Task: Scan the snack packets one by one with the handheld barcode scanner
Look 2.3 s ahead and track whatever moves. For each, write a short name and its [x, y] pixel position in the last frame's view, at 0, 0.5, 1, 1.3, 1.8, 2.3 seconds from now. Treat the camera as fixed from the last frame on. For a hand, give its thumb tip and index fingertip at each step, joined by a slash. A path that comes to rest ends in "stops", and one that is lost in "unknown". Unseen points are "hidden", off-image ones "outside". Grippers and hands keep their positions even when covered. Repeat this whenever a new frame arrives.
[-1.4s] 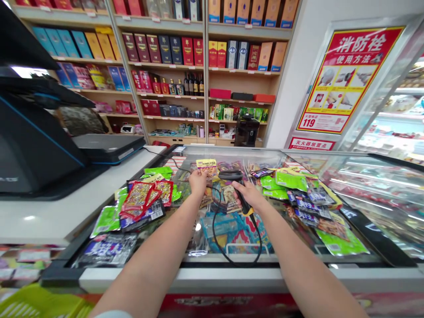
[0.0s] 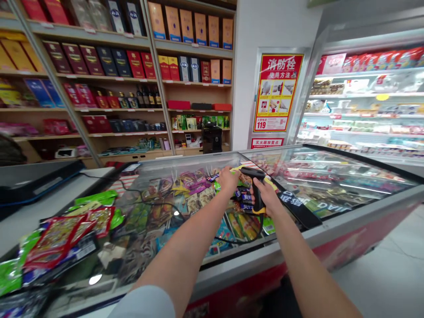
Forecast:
black and yellow barcode scanner: [255, 184] [204, 189] [182, 195] [184, 194] [188, 200] [187, 202]
yellow-topped brown snack packet: [237, 171] [246, 177] stops
red snack packet: [54, 238] [54, 238] [57, 232] [120, 191] [157, 190] [157, 190]
left hand: [237, 172]/[232, 169] [147, 188]/[141, 184] [73, 220]/[51, 227] [123, 189]/[123, 191] [158, 192]/[157, 193] [159, 193]/[158, 193]
right hand: [251, 177]/[254, 184] [197, 186]/[203, 192] [174, 192]/[181, 196] [177, 191]/[185, 195] [181, 201]/[189, 205] [178, 203]/[188, 208]

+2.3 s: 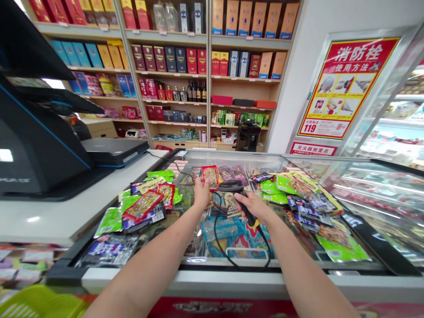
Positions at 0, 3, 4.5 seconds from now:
black and yellow barcode scanner: [238, 195] [234, 190] [285, 182]
red snack packet: [210, 177] [313, 200] [313, 200]
red snack packet: [166, 194] [202, 172] [262, 171]
left hand: [207, 180]/[206, 180] [197, 168]/[195, 170] [253, 168]/[251, 165]
right hand: [232, 194]/[239, 201] [226, 187]/[231, 191] [280, 177]/[282, 185]

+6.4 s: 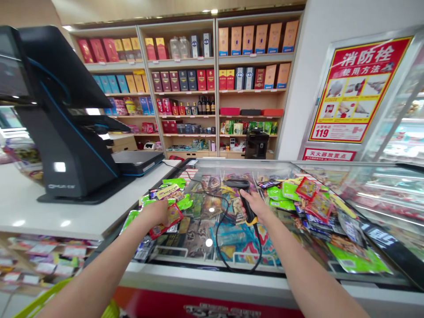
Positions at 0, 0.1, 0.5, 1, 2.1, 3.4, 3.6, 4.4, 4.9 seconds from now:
black and yellow barcode scanner: [242, 194] [241, 194] [239, 196] [238, 201] [267, 192] [259, 190] [239, 188] [238, 197] [237, 197]
red snack packet: [167, 220] [168, 213] [211, 177] [212, 182] [239, 179] [310, 191] stops
yellow-topped brown snack packet: [169, 192] [169, 192] [169, 192] [169, 192] [169, 192] [169, 192] [169, 192] [172, 191] [207, 180]
left hand: [166, 223]/[165, 212] [172, 212]/[168, 207] [209, 175]/[211, 179] [208, 181]/[211, 184] [239, 177]/[239, 178] [200, 181]/[196, 177] [172, 191]/[164, 189] [165, 190]/[165, 191] [197, 175]/[198, 175]
right hand: [237, 191]/[241, 199] [237, 191]/[240, 199] [235, 193]/[239, 199] [232, 199]/[238, 208] [260, 187]/[265, 194] [254, 184]/[257, 192] [234, 185]/[238, 192] [230, 194]/[235, 202] [230, 193]/[235, 201]

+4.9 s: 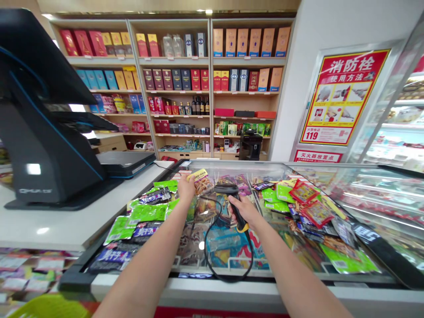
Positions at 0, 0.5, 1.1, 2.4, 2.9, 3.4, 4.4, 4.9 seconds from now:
black and yellow barcode scanner: [233, 200] [231, 202] [251, 195] [272, 195] [234, 196] [236, 197] [233, 203] [250, 196]
yellow-topped brown snack packet: [201, 182] [200, 186] [223, 185] [328, 229] stops
green snack packet: [148, 212] [148, 212] [148, 212] [148, 212] [183, 195] [207, 183] [203, 186] [220, 184]
left hand: [191, 176]/[192, 177] [192, 182]/[192, 182] [214, 179]/[214, 179] [193, 196]/[191, 192] unknown
right hand: [225, 196]/[230, 203] [223, 202]/[230, 209] [245, 191]/[248, 197] [267, 191]/[270, 198] [228, 192]/[231, 197] [231, 194]/[234, 201] [226, 203]/[232, 208] [243, 193]/[247, 199]

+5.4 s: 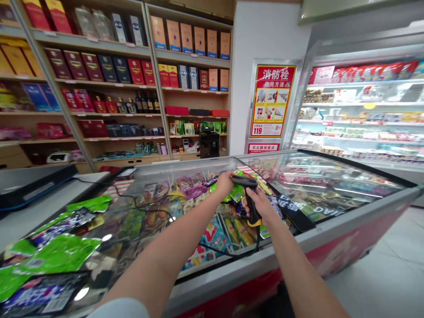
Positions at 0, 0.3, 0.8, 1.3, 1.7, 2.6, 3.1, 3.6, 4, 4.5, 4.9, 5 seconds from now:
black and yellow barcode scanner: [248, 192] [252, 193] [209, 198] [178, 200] [178, 204] [177, 208] [194, 198] [243, 190] [231, 193] [179, 200] [178, 205] [179, 206]
green snack packet: [237, 178] [241, 184] [248, 195] stops
green snack packet: [65, 252] [65, 252] [65, 252] [71, 249] [143, 188] [158, 189] [178, 186] [223, 185] [222, 191] stops
green snack packet: hidden hidden hidden hidden [46, 237] [46, 237] [46, 237] [46, 237] [46, 237] [46, 237] [54, 236] [61, 230]
left hand: [235, 179]/[236, 178] [238, 182]/[237, 179] [121, 227]/[109, 226] [74, 236]/[56, 244] [143, 189]/[141, 189] [155, 191]/[158, 192] [177, 188]/[176, 190] [217, 184]/[215, 181] [204, 187]/[200, 181] [91, 210]/[81, 205] [58, 232]/[40, 240] [52, 228]/[46, 233]
right hand: [243, 188]/[247, 195] [248, 188]/[250, 194] [203, 194]/[208, 201] [171, 198]/[178, 203] [170, 204]/[178, 207] [168, 209]/[178, 216] [185, 198]/[192, 203] [237, 188]/[242, 194] [224, 191]/[229, 197] [172, 198]/[179, 202] [169, 205]/[176, 210] [170, 205]/[177, 209]

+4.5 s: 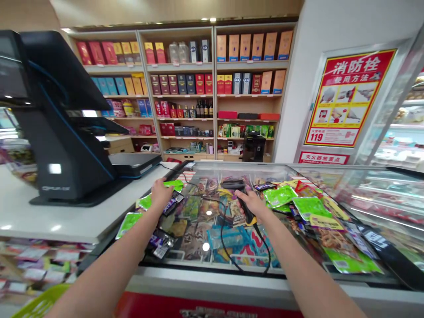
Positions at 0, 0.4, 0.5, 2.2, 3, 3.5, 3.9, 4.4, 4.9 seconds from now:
black and yellow barcode scanner: [239, 194] [236, 199] [237, 200] [230, 207] [313, 202] [300, 202] [244, 194] [230, 202] [228, 203]
green snack packet: [147, 201] [157, 199] [160, 196] [215, 188] [290, 179] [296, 189] stops
black and purple snack packet: [172, 203] [172, 203] [172, 203] [172, 203] [172, 203] [172, 203] [172, 203] [174, 205] [185, 192]
left hand: [173, 187]/[168, 181] [156, 197]/[148, 199] [154, 193]/[151, 195] [205, 182]/[205, 188] [278, 171]/[279, 173] [264, 178]/[265, 176] [214, 181]/[213, 181] [175, 212]/[168, 205] [183, 191]/[181, 191]
right hand: [234, 191]/[238, 197] [229, 197]/[233, 203] [230, 197]/[235, 203] [223, 207]/[229, 212] [306, 197]/[308, 205] [293, 196]/[296, 206] [237, 190]/[242, 197] [224, 200]/[228, 207] [222, 203]/[227, 209]

